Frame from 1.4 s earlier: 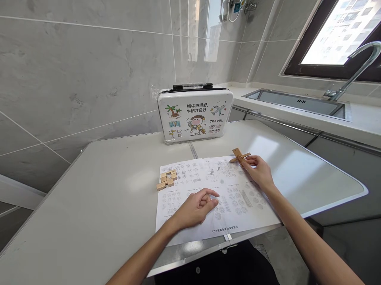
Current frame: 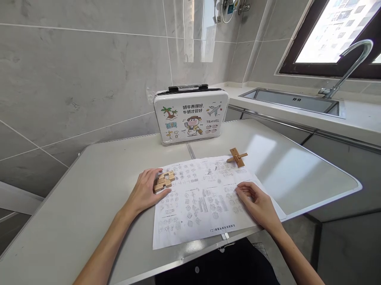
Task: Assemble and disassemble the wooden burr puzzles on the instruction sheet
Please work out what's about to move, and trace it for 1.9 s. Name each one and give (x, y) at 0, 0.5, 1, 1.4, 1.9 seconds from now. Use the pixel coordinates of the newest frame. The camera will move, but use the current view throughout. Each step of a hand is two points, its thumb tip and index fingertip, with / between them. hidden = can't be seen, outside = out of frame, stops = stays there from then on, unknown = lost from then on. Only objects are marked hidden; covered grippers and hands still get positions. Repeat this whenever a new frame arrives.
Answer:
light wooden notched puzzle pieces: (164, 180) (170, 184) (185, 196) (186, 199) (189, 203)
left hand: (169, 189)/(164, 171) (173, 190)/(169, 174) (190, 205)/(189, 190) (191, 216)/(191, 195) (186, 200)/(188, 198)

